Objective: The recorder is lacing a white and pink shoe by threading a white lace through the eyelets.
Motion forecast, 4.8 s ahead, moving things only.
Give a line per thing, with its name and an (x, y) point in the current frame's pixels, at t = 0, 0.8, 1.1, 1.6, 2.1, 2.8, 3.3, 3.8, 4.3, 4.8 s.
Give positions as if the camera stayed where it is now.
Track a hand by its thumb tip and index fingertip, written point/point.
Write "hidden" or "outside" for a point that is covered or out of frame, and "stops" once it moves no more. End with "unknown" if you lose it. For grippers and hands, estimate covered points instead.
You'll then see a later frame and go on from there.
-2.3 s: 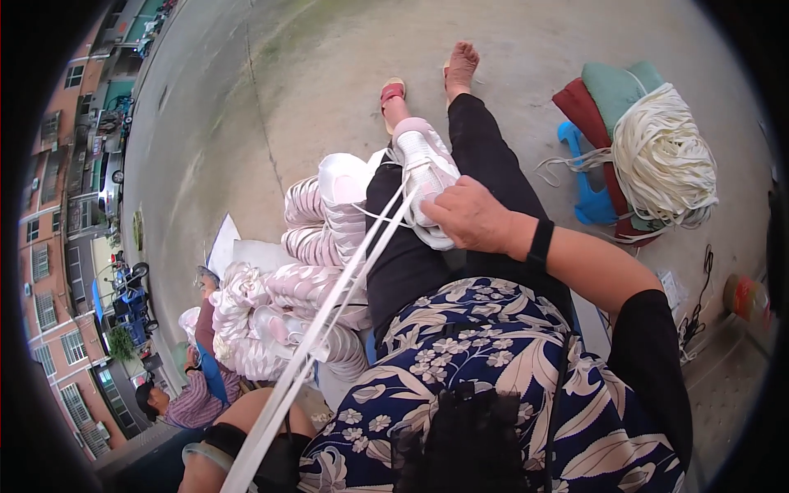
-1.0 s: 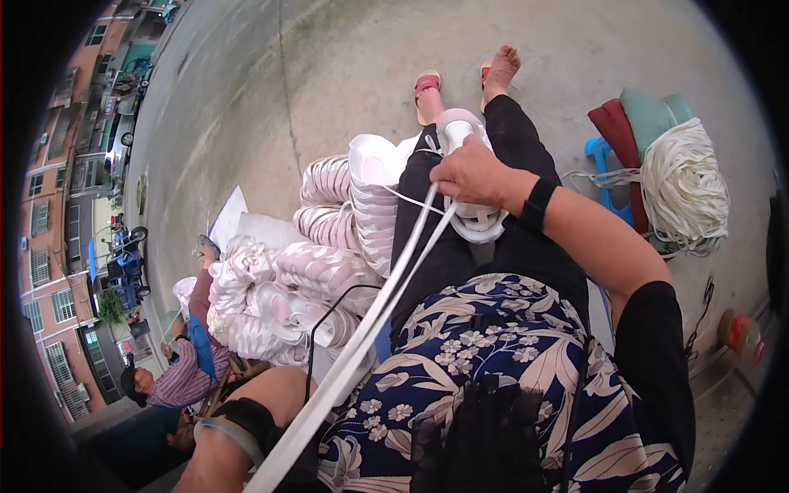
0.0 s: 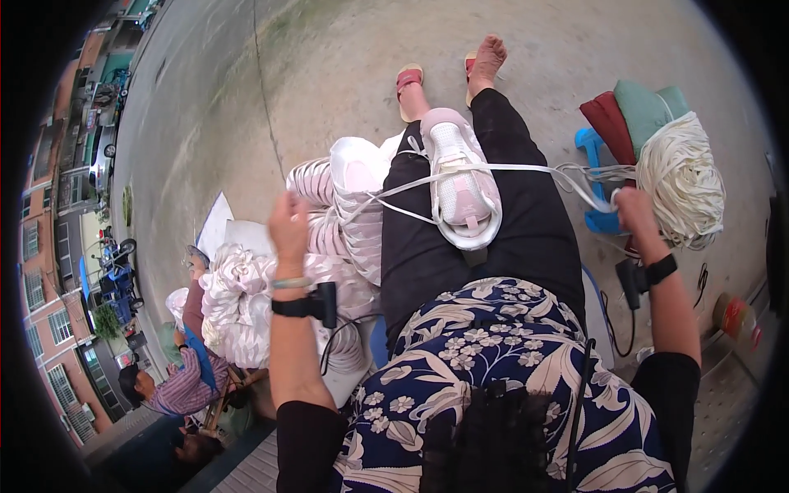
white shoelace: (481, 168) (466, 172) (452, 163) (447, 159) (452, 165) (434, 171) (451, 172) (449, 160) stops
left hand: (299, 205)/(291, 199) (433, 181)/(430, 174) (425, 175)/(419, 176) (429, 172)/(428, 183) (406, 198)/(396, 193) (212, 278)/(213, 271) (339, 227)/(346, 238) (421, 160)/(425, 170) (412, 176)/(418, 187) (411, 177)/(417, 189)
right hand: (616, 193)/(615, 206) (527, 190)/(522, 178) (486, 178)/(479, 170) (474, 139)/(474, 135) (543, 176)/(541, 175) (738, 179)/(737, 166) (593, 192)/(594, 196) (470, 152)/(468, 157) (482, 152)/(483, 156) (476, 149)/(476, 152)

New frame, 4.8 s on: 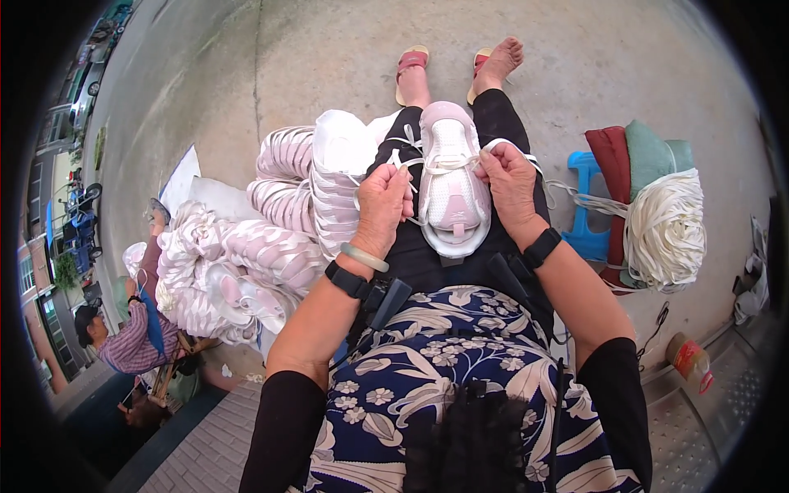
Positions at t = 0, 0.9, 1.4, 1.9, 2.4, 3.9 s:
left hand: (406, 169)/(410, 182) (413, 181)/(413, 190) (419, 170)/(418, 173) (418, 179)/(416, 183) (425, 166)/(420, 171) (446, 162)/(437, 161)
right hand: (482, 154)/(481, 157) (481, 161)/(486, 161) (480, 164)/(482, 163) (476, 172)/(483, 170) (452, 195)/(445, 167) (457, 197)/(448, 165)

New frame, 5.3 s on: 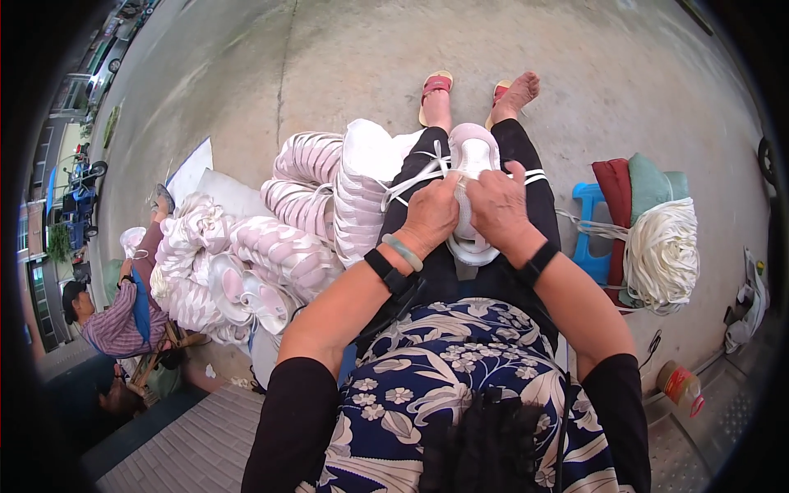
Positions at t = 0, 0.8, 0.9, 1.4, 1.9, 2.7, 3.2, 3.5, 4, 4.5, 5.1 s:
white shoelace: (469, 179) (483, 184) (482, 184) (476, 183) (476, 184) (491, 182) (497, 182) (482, 185) (464, 188) (477, 183) (473, 183)
left hand: (453, 194)/(455, 182) (445, 178)/(440, 165) (446, 176)/(444, 169) (449, 196)/(447, 199) (451, 200)/(449, 184) (478, 189)/(479, 182) (485, 191)/(486, 182) (403, 199)/(403, 192) (310, 244)/(305, 235) (463, 212)/(467, 180) (463, 206)/(472, 190)
right hand: (479, 200)/(478, 198) (566, 260)/(570, 250) (547, 244)/(551, 231) (508, 230)/(508, 218) (557, 250)/(561, 254) (489, 214)/(499, 189) (499, 213)/(498, 191) (500, 214)/(501, 179) (497, 190)/(503, 182) (487, 182)/(493, 178) (484, 180)/(483, 173)

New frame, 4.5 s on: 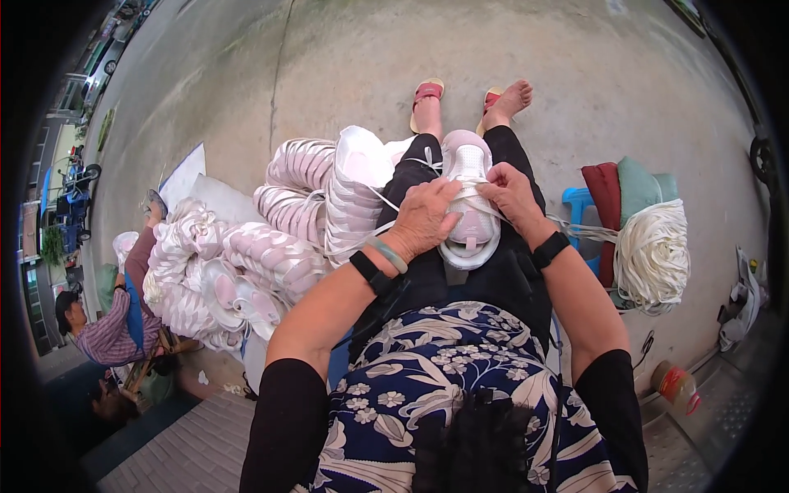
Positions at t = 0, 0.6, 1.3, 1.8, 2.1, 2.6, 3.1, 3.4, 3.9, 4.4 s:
white shoelace: (469, 189) (465, 188) (467, 190) (467, 191) (466, 190) (462, 192) (472, 197) (471, 215) (460, 222) (476, 198)
left hand: (455, 217)/(459, 185) (455, 211)/(464, 196) (449, 201)/(446, 188) (450, 202)/(440, 201) (449, 197)/(439, 199) (410, 203)/(402, 203) (409, 241)/(406, 243) (484, 334)/(480, 330) (399, 293)/(399, 291) (280, 222)/(276, 227)
right hand: (478, 188)/(484, 184) (476, 186)/(474, 179) (485, 191)/(488, 186) (480, 187)/(487, 188) (476, 183)/(487, 192) (485, 201)/(492, 203) (497, 209)/(500, 205) (481, 201)/(476, 190) (479, 171)/(472, 166) (628, 263)/(629, 245)

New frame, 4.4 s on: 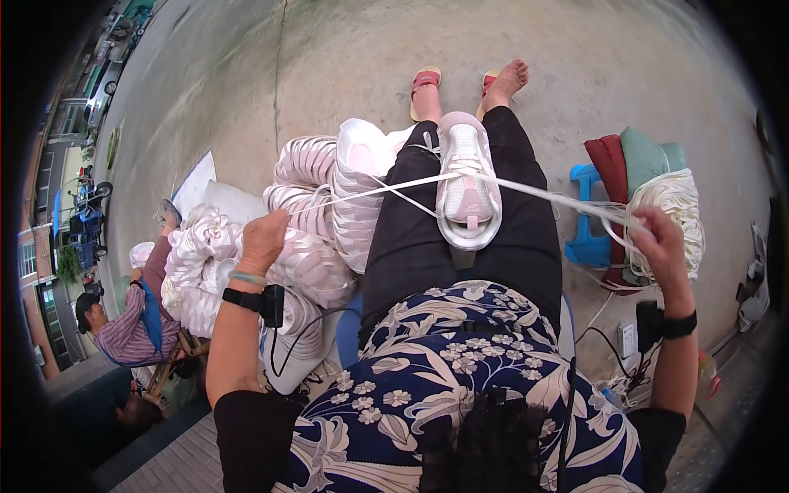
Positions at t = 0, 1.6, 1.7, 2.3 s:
left hand: (286, 216)/(283, 221) (435, 164)/(435, 171) (434, 165)/(434, 173) (428, 172)/(429, 180)
right hand: (637, 234)/(636, 216) (499, 165)/(496, 171) (500, 168)/(497, 173) (496, 172)/(495, 169)

